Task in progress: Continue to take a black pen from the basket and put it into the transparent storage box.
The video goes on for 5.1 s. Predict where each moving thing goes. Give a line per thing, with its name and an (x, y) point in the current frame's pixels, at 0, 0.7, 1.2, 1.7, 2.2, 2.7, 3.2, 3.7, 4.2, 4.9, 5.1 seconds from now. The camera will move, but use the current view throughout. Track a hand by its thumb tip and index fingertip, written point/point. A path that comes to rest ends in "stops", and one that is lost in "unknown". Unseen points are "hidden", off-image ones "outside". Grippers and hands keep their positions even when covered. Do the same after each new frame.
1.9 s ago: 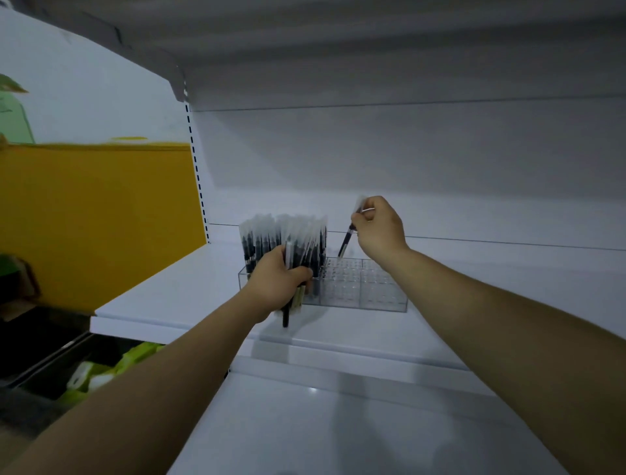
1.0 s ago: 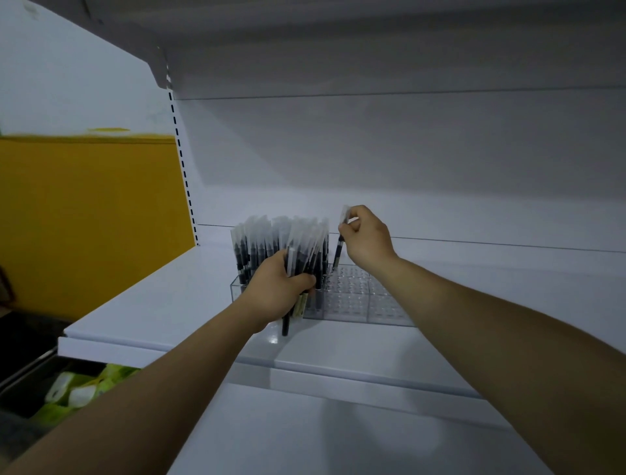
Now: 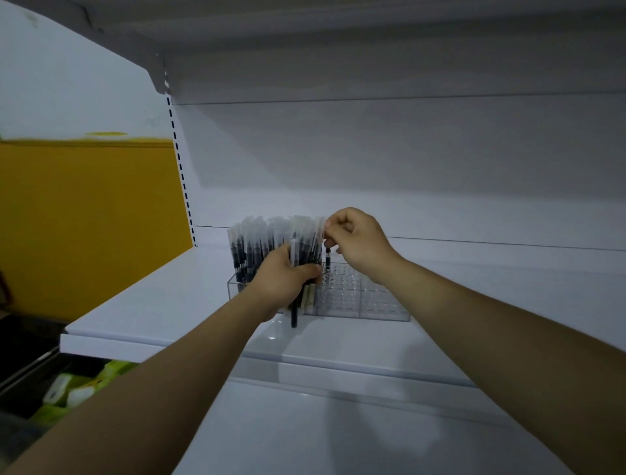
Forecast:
bunch of black pens: (303, 266) (285, 268) (283, 267) (286, 266) (300, 257) (287, 262) (282, 264) (298, 258) (287, 266) stops
black pen with clear cap: (317, 247) (334, 232) (331, 235) (327, 253) hidden hidden hidden hidden hidden hidden hidden
black pen with clear cap: hidden hidden hidden hidden (317, 244) (334, 238) (327, 254) hidden hidden hidden hidden
black pen with clear cap: hidden hidden hidden hidden hidden hidden hidden (309, 248) (337, 233) (325, 255) (325, 259)
left hand: (318, 264)/(319, 261) (300, 263)/(297, 258) (297, 262)/(297, 258) (300, 262)/(301, 261) (312, 254)/(314, 251) (298, 261)/(301, 262) (295, 263)/(300, 259) (310, 257)/(314, 261) (302, 264)/(305, 259) (292, 264)/(296, 262) (295, 262)/(301, 261)
right hand: (326, 222)/(324, 225) (343, 200)/(337, 203) (338, 207)/(334, 211) (329, 230)/(331, 237) (320, 220)/(320, 231) (339, 211)/(339, 210) (326, 231)/(328, 233) (315, 229)/(315, 246) (346, 198)/(348, 205) (321, 231)/(325, 232) (321, 239)/(328, 240)

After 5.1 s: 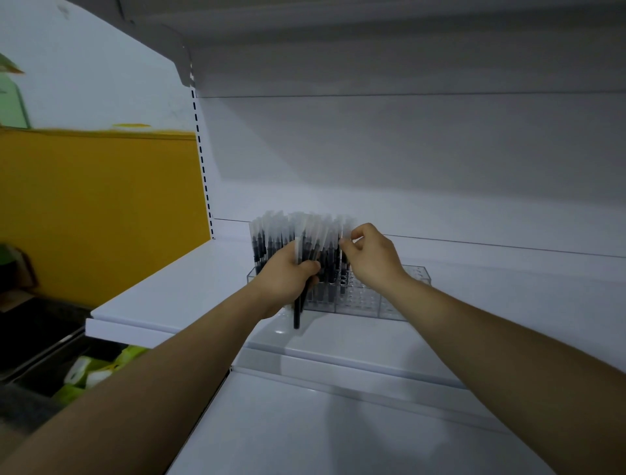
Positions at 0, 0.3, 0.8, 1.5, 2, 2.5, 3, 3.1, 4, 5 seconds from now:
bunch of black pens: (304, 262) (317, 259) (303, 260) (302, 262) (316, 260) (308, 262) (308, 263) (309, 262) (330, 265) (319, 267)
black pen with clear cap: hidden (330, 252) (356, 240) (345, 259) hidden hidden hidden hidden hidden hidden
black pen with clear cap: hidden hidden hidden hidden (332, 254) (354, 249) (348, 259) (343, 267) hidden hidden
left hand: (316, 259)/(322, 258) (331, 255)/(337, 256) (312, 255)/(319, 258) (314, 257)/(320, 255) (328, 255)/(338, 256) (318, 257)/(328, 259) (321, 258)/(328, 260) (322, 258)/(330, 259) (345, 259)/(355, 260) (333, 262)/(342, 264)
right hand: (343, 236)/(349, 237) (337, 230)/(344, 253) (372, 200)/(368, 201) (343, 231)/(345, 239) (342, 224)/(343, 245) (363, 212)/(355, 210) (347, 229)/(349, 234) (344, 240)/(346, 247) (368, 218)/(365, 226) (366, 220)/(364, 220)

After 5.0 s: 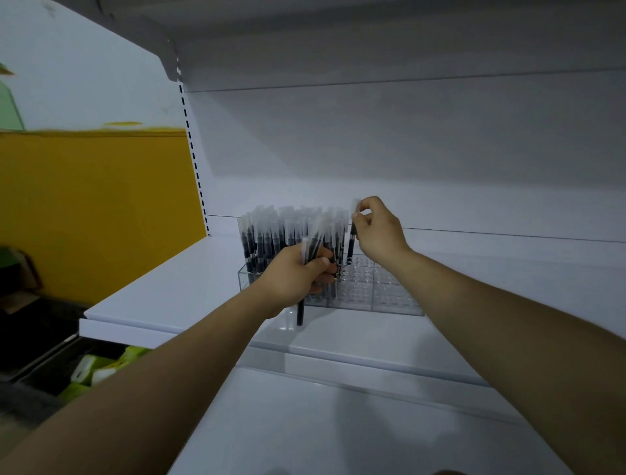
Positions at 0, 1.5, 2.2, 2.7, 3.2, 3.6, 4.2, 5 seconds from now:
black pen with clear cap: hidden (358, 226) (350, 247) hidden hidden hidden hidden hidden
black pen with clear cap: hidden hidden hidden (320, 237) (361, 216) (352, 234) (350, 244) hidden
left hand: (323, 256)/(332, 258) (322, 256)/(330, 256) (324, 256)/(329, 253) (331, 252)/(337, 256) (329, 260)/(330, 252) (329, 262)/(330, 253) (332, 262)/(332, 253) (335, 262)/(333, 270)
right hand: (357, 212)/(355, 212) (362, 192)/(366, 200) (350, 213)/(357, 217) (330, 210)/(321, 210) (378, 174)/(370, 179) (358, 200)/(353, 202) (353, 213)/(353, 224) (323, 220)/(317, 224)

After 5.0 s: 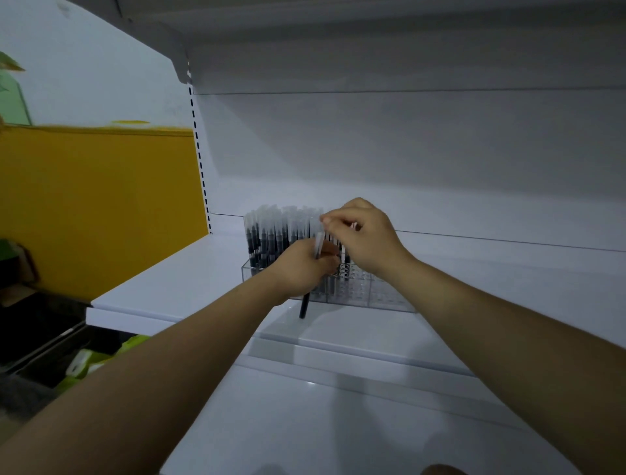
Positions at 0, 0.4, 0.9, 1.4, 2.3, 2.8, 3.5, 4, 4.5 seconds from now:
black pen with clear cap: (311, 275) (340, 248) (353, 240) (351, 241) (347, 248) (349, 255) hidden hidden hidden
left hand: (335, 259)/(333, 266) (352, 278)/(340, 269) (319, 323)/(306, 302) (316, 324)/(307, 302) (315, 323)/(307, 304) (318, 323)/(306, 303) (138, 380)/(116, 352) outside outside
right hand: (326, 219)/(319, 222) (345, 205)/(347, 216) (356, 194)/(360, 203) (351, 207)/(357, 198) (344, 219)/(348, 210) (353, 215)/(361, 202) (146, 295)/(165, 270) outside outside

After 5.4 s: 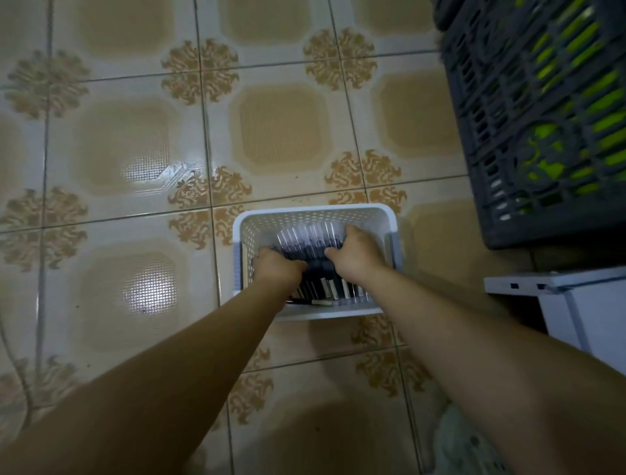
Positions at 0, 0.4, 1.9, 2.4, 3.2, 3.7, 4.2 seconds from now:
thick bunch of black pens: (315, 264) (316, 264) (378, 243) hidden hidden hidden hidden
left hand: (302, 263)/(280, 254) (313, 258)/(285, 253) (412, 247)/(427, 213) unknown
right hand: (328, 246)/(342, 235) (329, 243)/(342, 228) (381, 191)/(374, 178) unknown

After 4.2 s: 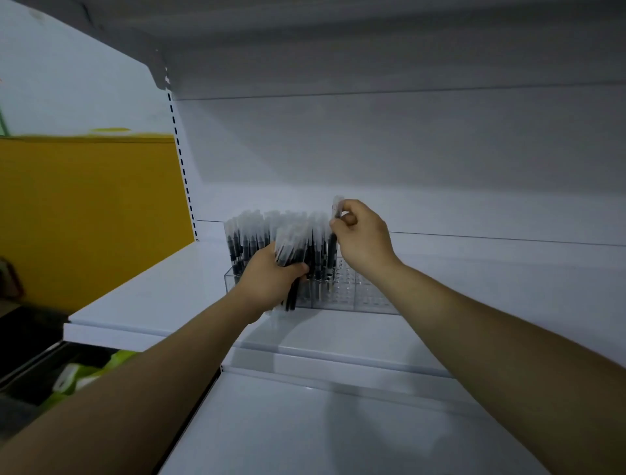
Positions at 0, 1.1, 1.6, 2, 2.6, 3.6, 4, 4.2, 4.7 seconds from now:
thick bunch of black pens: (291, 263) (293, 266) (289, 264) (287, 266) (289, 267) (309, 264) (309, 266) (309, 265) (299, 264)
black pen with clear cap: (334, 237) (331, 256) hidden hidden hidden hidden hidden hidden hidden
black pen with clear cap: hidden hidden (341, 234) (333, 239) (329, 255) hidden hidden hidden hidden
black pen with clear cap: hidden hidden hidden hidden hidden (360, 223) (351, 224) (348, 231) (344, 243)
left hand: (304, 262)/(307, 255) (307, 263)/(310, 262) (303, 266)/(305, 264) (305, 264)/(305, 253) (303, 266)/(305, 254) (324, 260)/(327, 257) (322, 264)/(326, 256) (322, 264)/(326, 255) (315, 260)/(320, 254)
right hand: (336, 217)/(332, 212) (331, 225)/(332, 225) (348, 201)/(349, 207) (332, 214)/(333, 214) (321, 242)/(331, 247) (367, 205)/(365, 200) (357, 202)/(356, 198) (351, 209)/(349, 205) (345, 219)/(351, 216)

